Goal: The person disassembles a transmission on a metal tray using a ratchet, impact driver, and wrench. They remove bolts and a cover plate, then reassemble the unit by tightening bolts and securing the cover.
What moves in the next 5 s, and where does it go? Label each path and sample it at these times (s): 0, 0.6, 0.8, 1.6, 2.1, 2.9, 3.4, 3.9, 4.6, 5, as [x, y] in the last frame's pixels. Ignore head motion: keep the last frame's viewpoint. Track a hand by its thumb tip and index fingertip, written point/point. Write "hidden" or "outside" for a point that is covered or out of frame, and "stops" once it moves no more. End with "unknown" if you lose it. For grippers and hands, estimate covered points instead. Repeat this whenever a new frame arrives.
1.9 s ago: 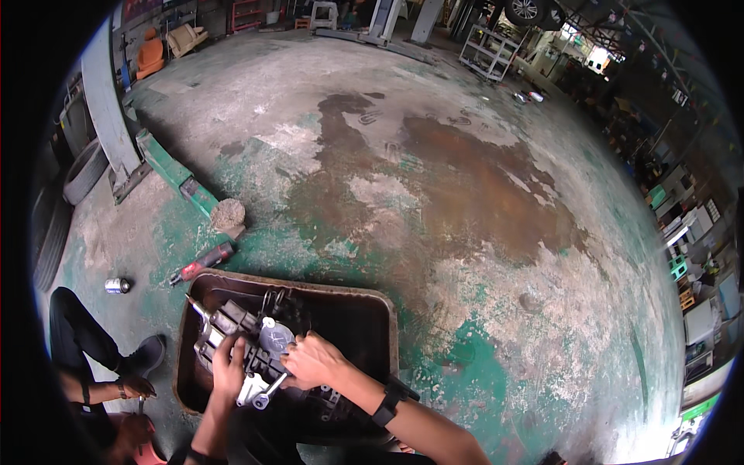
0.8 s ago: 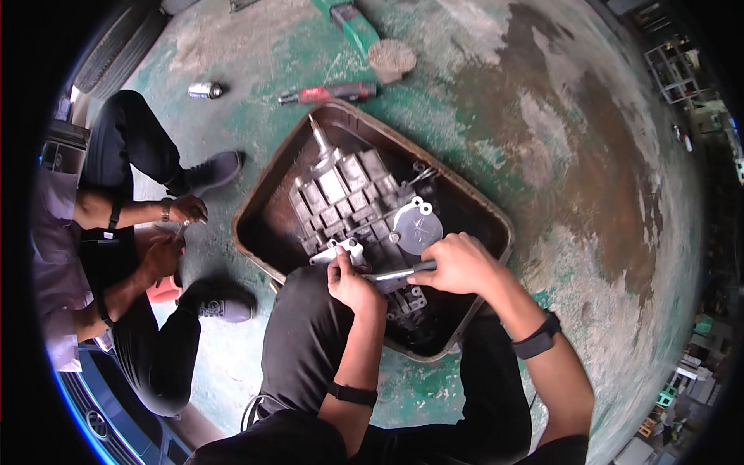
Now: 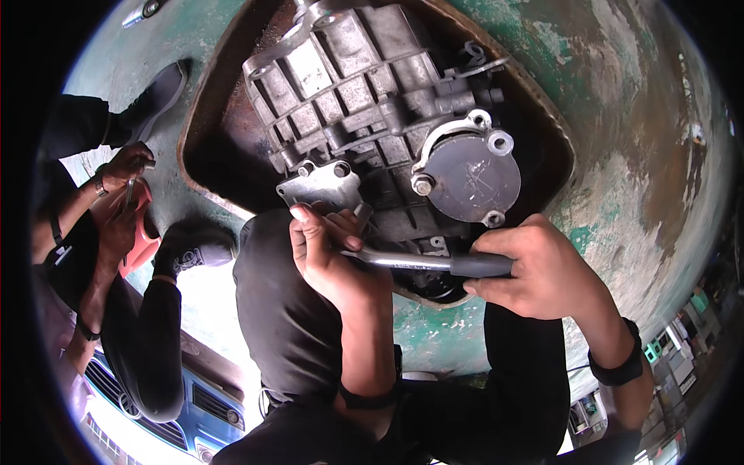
chrome ratchet with black grip: [428, 263] [419, 279] [399, 221] [415, 240] [421, 277] [412, 204] [423, 262] [428, 213] [396, 189] [405, 216]
left hand: [291, 209]/[322, 227] [300, 194]/[325, 211] [289, 207]/[309, 209] [298, 200]/[314, 219] [300, 190]/[324, 207] [293, 189]/[310, 174] [303, 198]/[318, 205] [301, 188]/[313, 174] [288, 192]/[313, 186] [292, 190]/[327, 172]
right hand: [474, 290]/[486, 273] [443, 299]/[456, 286] [457, 217]/[456, 188] [433, 247]/[489, 226] [423, 281]/[476, 279] [470, 218]/[492, 213] [438, 273]/[490, 260] [436, 240]/[498, 210] [450, 198]/[464, 191] [442, 249]/[489, 216]

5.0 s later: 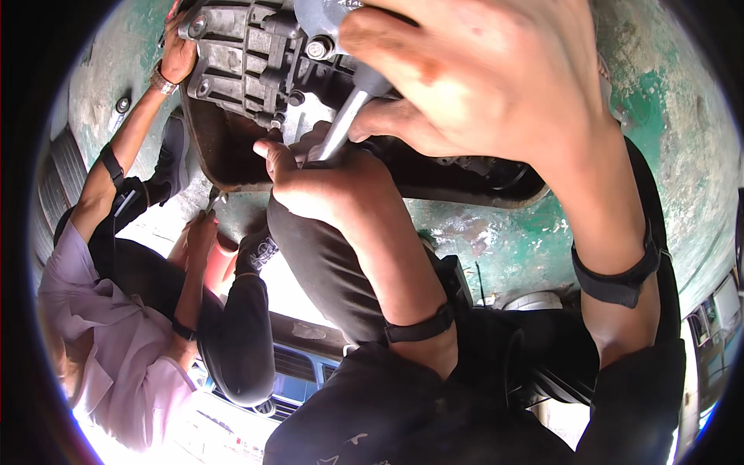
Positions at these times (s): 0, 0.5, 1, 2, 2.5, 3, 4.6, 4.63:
chrome ratchet with black grip: [352, 107] [407, 139] [308, 68] [399, 148] [392, 91] [331, 63] [315, 51] [318, 57]
left hand: [259, 147]/[284, 115] [260, 137]/[286, 132] [280, 143]/[288, 114] [263, 154]/[297, 158] [285, 105]/[295, 102] [301, 118]/[297, 99] [293, 109]/[325, 96] [335, 115]/[333, 103]
right hand: [380, 115]/[402, 42] [393, 154]/[457, 97] [322, 80]/[296, 8] [395, 157]/[439, 95] [407, 121]/[438, 46] [351, 88]/[313, 6] [318, 47]/outside [324, 49]/outside

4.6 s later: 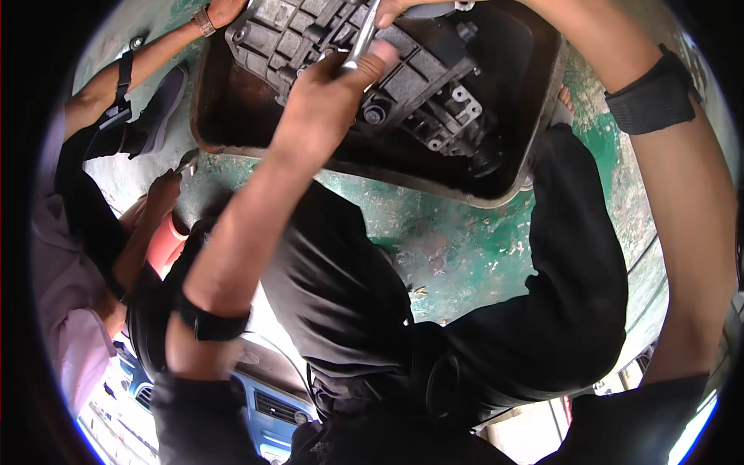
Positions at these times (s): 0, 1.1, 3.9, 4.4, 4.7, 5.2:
chrome ratchet with black grip: [370, 21] [356, 30] [411, 40] [374, 12] [378, 9] [404, 16]
left hand: [367, 66]/[353, 71] [343, 94]/[333, 77] [330, 84]/[351, 80] [321, 85]/[360, 68] [308, 110]/[336, 70] [317, 120]/[341, 70]
right hand: [384, 12]/outside [424, 69]/[437, 21] outside unknown

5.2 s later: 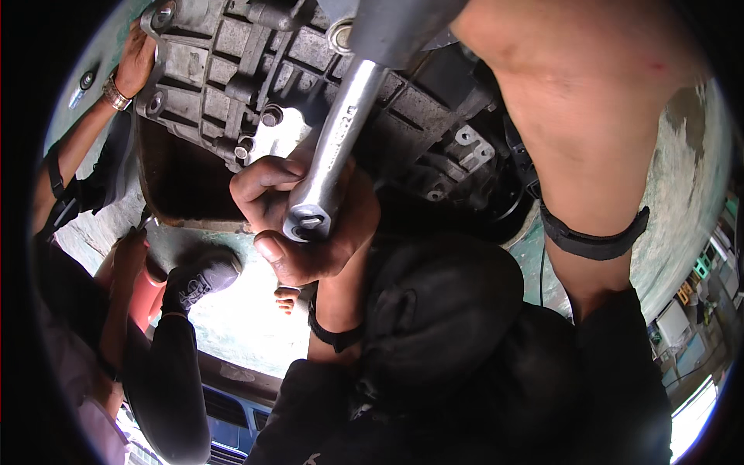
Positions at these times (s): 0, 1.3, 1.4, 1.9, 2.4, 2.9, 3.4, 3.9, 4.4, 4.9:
chrome ratchet with black grip: [360, 93] [328, 115] [324, 153] [388, 212] [292, 188] [290, 170] [333, 164] [351, 165] [336, 182] [336, 175]
left hand: [256, 257]/[277, 158] [275, 193]/[312, 175] [256, 232]/[294, 208] [287, 212]/[295, 198] [235, 236]/[266, 189] [270, 221]/[268, 191] [352, 239]/[313, 190] [360, 231]/[332, 206] [373, 228]/[329, 207] [360, 216]/[328, 204]

